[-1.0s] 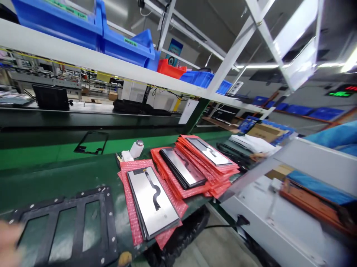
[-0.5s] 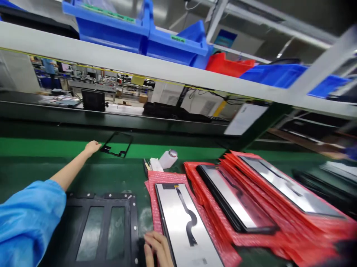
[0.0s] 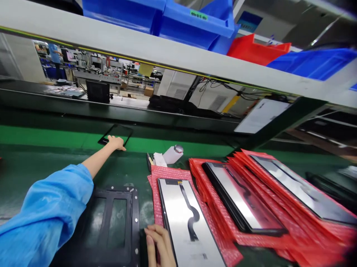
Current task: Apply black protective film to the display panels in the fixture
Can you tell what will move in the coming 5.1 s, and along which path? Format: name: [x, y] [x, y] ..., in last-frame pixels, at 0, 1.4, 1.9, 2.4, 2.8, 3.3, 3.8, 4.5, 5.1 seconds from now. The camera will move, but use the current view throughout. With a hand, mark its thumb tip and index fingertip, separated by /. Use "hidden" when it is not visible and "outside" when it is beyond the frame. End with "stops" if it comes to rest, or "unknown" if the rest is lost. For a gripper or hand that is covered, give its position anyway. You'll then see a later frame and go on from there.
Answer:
thin black plastic frame: [116, 136] hidden [94, 221] hidden hidden hidden hidden hidden hidden
black display panel with silver back: [189, 222] hidden hidden hidden [99, 229] [101, 227] [100, 226] [100, 225] [93, 223]

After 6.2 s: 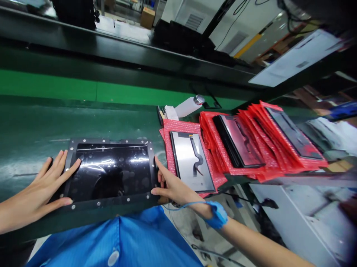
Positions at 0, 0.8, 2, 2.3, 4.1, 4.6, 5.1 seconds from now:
black display panel with silver back: [112, 172] [118, 169] [112, 108] [94, 86] [49, 84] stops
thin black plastic frame: [205, 95] [205, 95] [205, 95] [205, 95] [120, 179] [109, 176] [82, 176]
left hand: [70, 192]/[78, 163] [84, 197]/[75, 165] [68, 103]/[67, 102] [66, 66]/[64, 68] [83, 162]/[111, 170] [85, 162]/[113, 167] [65, 177]/[74, 162]
right hand: [153, 190]/[156, 155] [146, 156]/[141, 144] [159, 128]/[157, 109] [205, 159]/[201, 146] unknown

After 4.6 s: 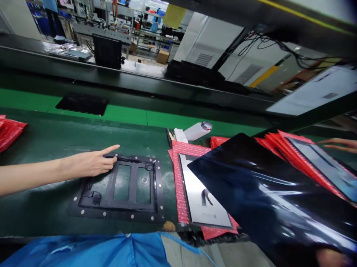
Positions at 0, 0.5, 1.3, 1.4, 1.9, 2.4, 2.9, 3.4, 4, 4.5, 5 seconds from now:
thin black plastic frame: [118, 185] [95, 182] hidden hidden hidden hidden hidden hidden hidden hidden hidden
left hand: [100, 169]/[122, 177] [82, 180]/[91, 168] [89, 189]/[94, 165] unknown

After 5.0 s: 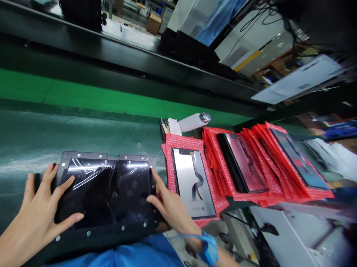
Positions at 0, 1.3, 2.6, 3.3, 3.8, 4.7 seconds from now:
black display panel with silver back: [107, 193] [86, 238] hidden hidden hidden hidden
left hand: [78, 205]/[73, 173] [74, 209]/[61, 185] unknown
right hand: [146, 194]/[153, 167] [117, 169]/[110, 153] unknown

